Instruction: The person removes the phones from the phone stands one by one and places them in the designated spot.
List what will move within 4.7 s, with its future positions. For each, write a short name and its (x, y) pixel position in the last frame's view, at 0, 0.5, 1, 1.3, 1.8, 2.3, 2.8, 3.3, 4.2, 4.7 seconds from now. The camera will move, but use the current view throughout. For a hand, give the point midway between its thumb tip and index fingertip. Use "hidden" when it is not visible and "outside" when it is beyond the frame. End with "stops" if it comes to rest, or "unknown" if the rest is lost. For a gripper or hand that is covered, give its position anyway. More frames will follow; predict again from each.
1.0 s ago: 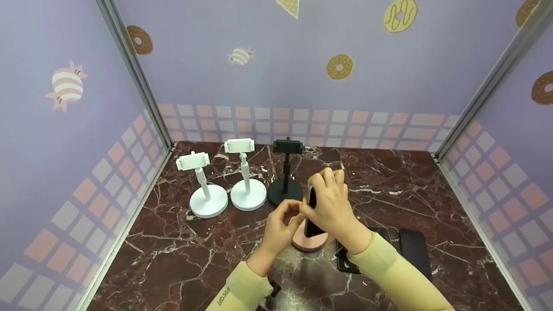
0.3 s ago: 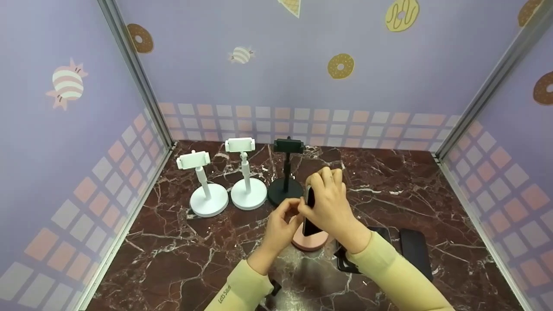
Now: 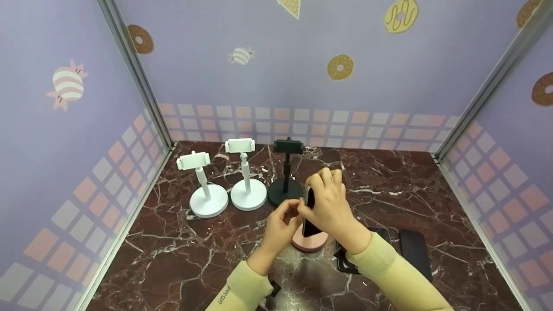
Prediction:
black smartphone: (310, 216) (310, 216) (313, 212) (315, 207) (341, 207) (372, 223) (419, 243) (449, 255) (445, 260) (446, 260)
pink phone stand: (308, 240) (308, 240) (310, 238) (312, 236) (315, 230) (317, 227) (324, 204) (328, 195) stops
left hand: (302, 205) (302, 206) (301, 206) (303, 207) (311, 200) (312, 196) (320, 175) (324, 166) stops
right hand: (303, 188) (304, 188) (308, 184) (312, 181) (338, 181) (369, 194) (413, 211) (437, 226) (431, 232) (430, 233)

